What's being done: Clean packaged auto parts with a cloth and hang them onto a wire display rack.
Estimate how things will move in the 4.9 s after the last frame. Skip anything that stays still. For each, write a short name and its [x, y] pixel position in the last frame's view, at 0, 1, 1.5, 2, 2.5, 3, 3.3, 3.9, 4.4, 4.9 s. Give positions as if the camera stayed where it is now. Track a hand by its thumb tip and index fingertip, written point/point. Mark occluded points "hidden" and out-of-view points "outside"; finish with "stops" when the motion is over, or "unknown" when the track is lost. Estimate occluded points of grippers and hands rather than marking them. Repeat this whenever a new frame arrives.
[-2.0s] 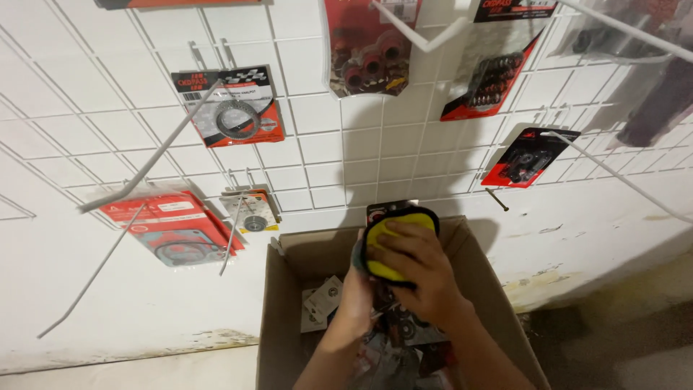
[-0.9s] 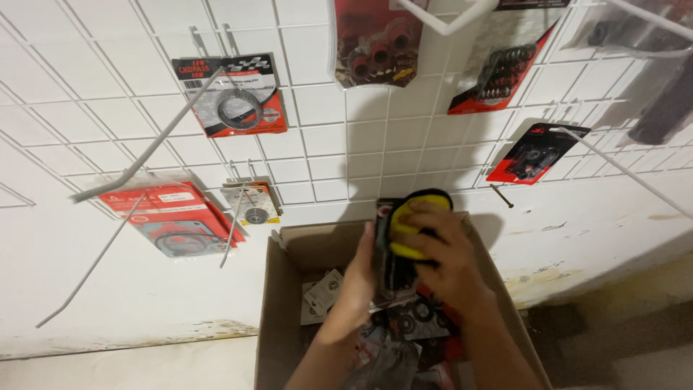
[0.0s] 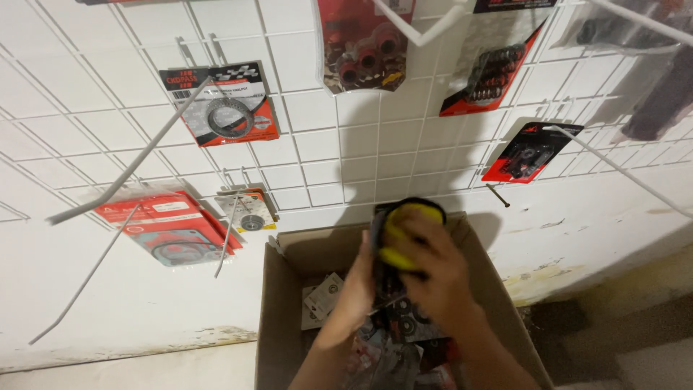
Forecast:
black blister pack of springs: [390, 255] [347, 235] [334, 239] [339, 239] [386, 255] [375, 244] [354, 220] [392, 256] [380, 248] [374, 256]
grey and yellow cloth: [407, 236] [401, 240] [387, 246] [382, 293] [394, 237] [383, 223] [356, 245] [435, 231] [435, 273] [431, 279]
left hand: [366, 250]/[373, 229] [315, 225]/[353, 210] [299, 231]/[334, 213] [309, 237]/[345, 214] [373, 247]/[404, 234] [363, 244]/[389, 229] [349, 252]/[344, 219] [371, 238]/[396, 248] [358, 236]/[377, 233] [370, 243]/[361, 219]
right hand: [403, 272]/[391, 238] [402, 274]/[378, 242] [389, 274]/[375, 245] [374, 312]/[367, 289] [389, 227]/[392, 198] [379, 218]/[390, 178] [353, 262]/[360, 222] [424, 215]/[427, 195] [409, 244]/[402, 224] [392, 239]/[394, 250]

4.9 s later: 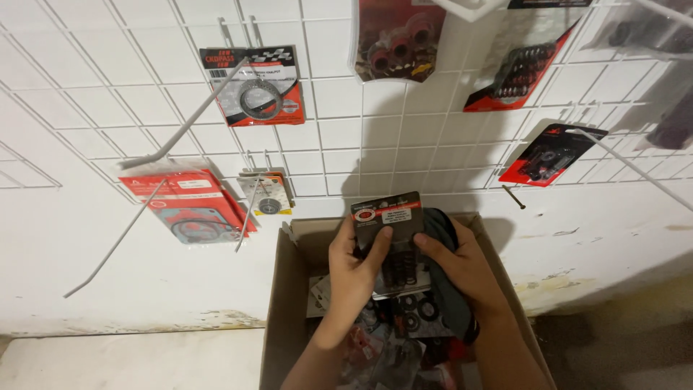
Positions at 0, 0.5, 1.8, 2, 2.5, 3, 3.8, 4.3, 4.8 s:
black blister pack of springs: [392, 245] [392, 244] [397, 232] [392, 228] [401, 239] [408, 250] [400, 247] [400, 254] [394, 252]
grey and yellow cloth: [447, 271] [446, 270] [452, 241] [461, 223] [424, 237] [438, 223] [427, 233] [422, 233] [448, 229]
left hand: [389, 232]/[381, 209] [389, 229]/[384, 214] [366, 220]/[377, 200] [367, 211]/[376, 189] [388, 229]/[406, 210] [380, 236]/[397, 221] [386, 236]/[401, 218] [380, 227]/[390, 216] [369, 227]/[389, 221]
right hand: [411, 230]/[412, 241] [413, 233]/[419, 243] [440, 222]/[443, 217] [445, 234]/[463, 209] [405, 264]/[399, 225] [439, 247]/[433, 205] [425, 259]/[418, 242] [414, 250]/[405, 237] [436, 251]/[413, 242]

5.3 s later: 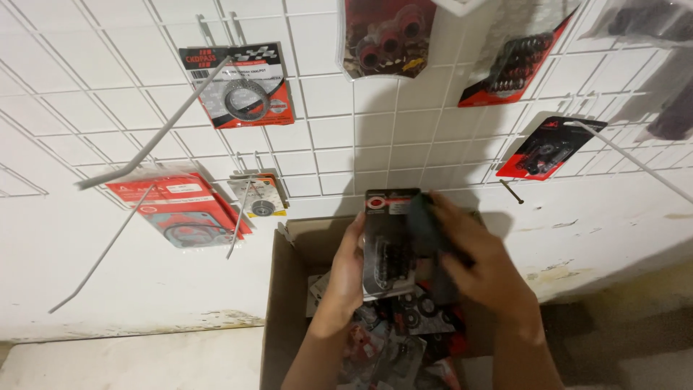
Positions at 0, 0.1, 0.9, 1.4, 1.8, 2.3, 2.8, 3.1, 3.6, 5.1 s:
black blister pack of springs: [390, 244] [375, 233] [390, 238] [390, 234] [370, 228] [392, 229] [379, 219] [379, 215] [382, 243] [363, 220]
grey and yellow cloth: [435, 241] [448, 230] [444, 243] [436, 246] [446, 245] [456, 221] [437, 233] [394, 245] [405, 233] [376, 278]
left hand: [357, 221]/[388, 217] [353, 202]/[359, 197] [421, 258]/[402, 219] [415, 249]/[400, 214] [403, 240]/[376, 212] [431, 249]/[402, 203] [407, 227]/[384, 192] [359, 237]/[361, 210] [363, 222]/[382, 203] [330, 208]/[357, 223]
right hand: [447, 263]/[432, 210] [446, 232]/[462, 185] [445, 222]/[451, 191] [453, 230]/[430, 214] [457, 193]/[446, 207] [469, 210]/[477, 199] [426, 246]/[432, 215] [388, 270]/[380, 225] [407, 257]/[398, 216] [372, 307]/[364, 285]

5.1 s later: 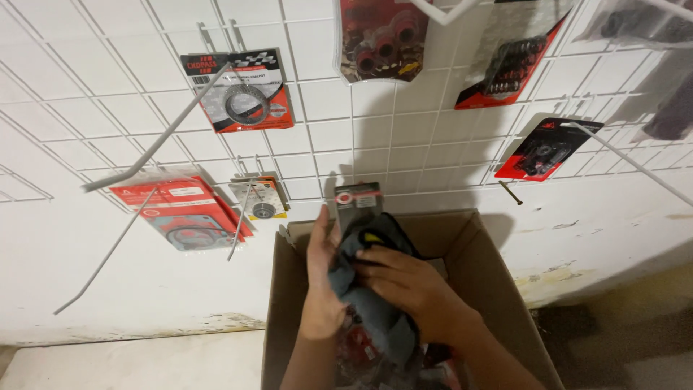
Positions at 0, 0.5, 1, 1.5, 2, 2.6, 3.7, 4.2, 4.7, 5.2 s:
black blister pack of springs: [361, 222] [347, 232] [325, 231] [333, 218] [341, 224] [374, 221] [367, 233] [375, 205] [360, 220] [361, 204]
grey and yellow cloth: [374, 280] [451, 239] [382, 266] [404, 258] [374, 282] [391, 238] [426, 225] [429, 231] [386, 253] [375, 266]
left hand: [328, 210]/[355, 225] [327, 211]/[353, 199] [296, 234]/[318, 196] [322, 220]/[328, 191] [312, 224]/[342, 196] [358, 231]/[387, 219] [346, 219]/[357, 201] [375, 216]/[359, 197] [346, 234]/[348, 208] [350, 230]/[353, 212]
right hand: [370, 308]/[362, 286] [433, 241]/[440, 226] [391, 301]/[382, 241] [417, 259]/[423, 256] [380, 311]/[361, 270] [379, 250]/[383, 206] [432, 217]/[415, 218] [395, 222]/[411, 219] [373, 272]/[369, 228] [362, 295]/[353, 247]

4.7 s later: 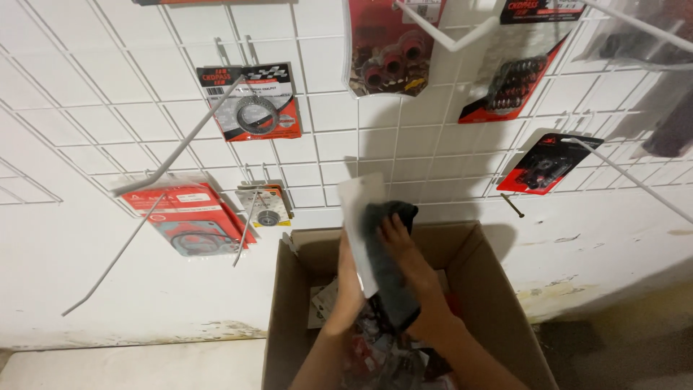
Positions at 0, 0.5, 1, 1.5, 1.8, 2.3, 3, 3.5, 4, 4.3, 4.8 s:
black blister pack of springs: [364, 227] [365, 211] [365, 212] [388, 273] [394, 252] [386, 259] [361, 229] [361, 220] [379, 224] [375, 218] [363, 227]
grey and yellow cloth: [390, 260] [379, 272] [372, 290] [412, 257] [430, 241] [415, 254] [406, 269] [385, 293] [400, 268] [384, 287] [400, 280]
left hand: [350, 241]/[352, 215] [354, 237]/[357, 220] [362, 235]/[379, 228] [388, 245]/[409, 249] [379, 235]/[409, 239] [380, 231]/[402, 242] [358, 235]/[375, 224] [366, 259]/[350, 231] [382, 254]/[366, 226] [372, 248]/[368, 226] [353, 236]/[351, 218]
right hand: [377, 278]/[374, 234] [365, 301]/[358, 253] [367, 327]/[345, 279] [410, 249]/[393, 222] [420, 252]/[425, 212] [403, 265]/[399, 221] [404, 294]/[386, 250] [388, 328]/[364, 278] [394, 291]/[387, 243] [380, 320]/[368, 268] [403, 309]/[384, 261]

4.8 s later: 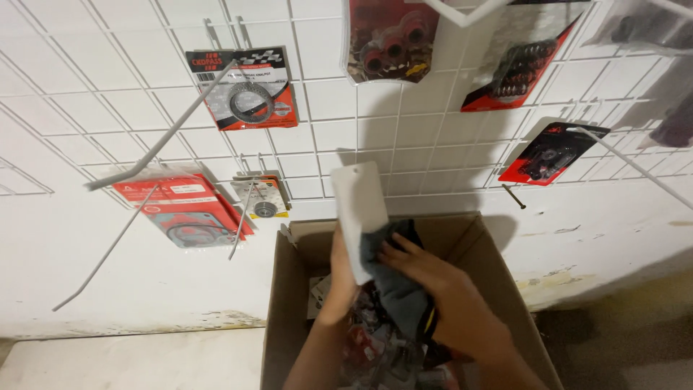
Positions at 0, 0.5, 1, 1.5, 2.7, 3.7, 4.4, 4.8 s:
black blister pack of springs: [361, 221] [391, 268] [384, 236] [369, 210] [410, 212] [387, 210] [372, 225] [392, 233]
grey and yellow cloth: [398, 276] [423, 247] [419, 246] [397, 280] [411, 254] [406, 258] [416, 320] [404, 335]
left hand: [351, 230]/[348, 212] [396, 233]/[411, 214] [365, 232]/[386, 208] [352, 226]/[366, 210] [420, 254]/[382, 211] [345, 230]/[369, 207] [345, 221]/[344, 203] [370, 232]/[364, 210]
right hand: [402, 305]/[382, 257] [413, 268]/[409, 217] [414, 269]/[416, 216] [399, 310]/[376, 260] [400, 280]/[388, 232] [400, 288]/[378, 247] [409, 321]/[401, 302] [424, 247]/[417, 249]

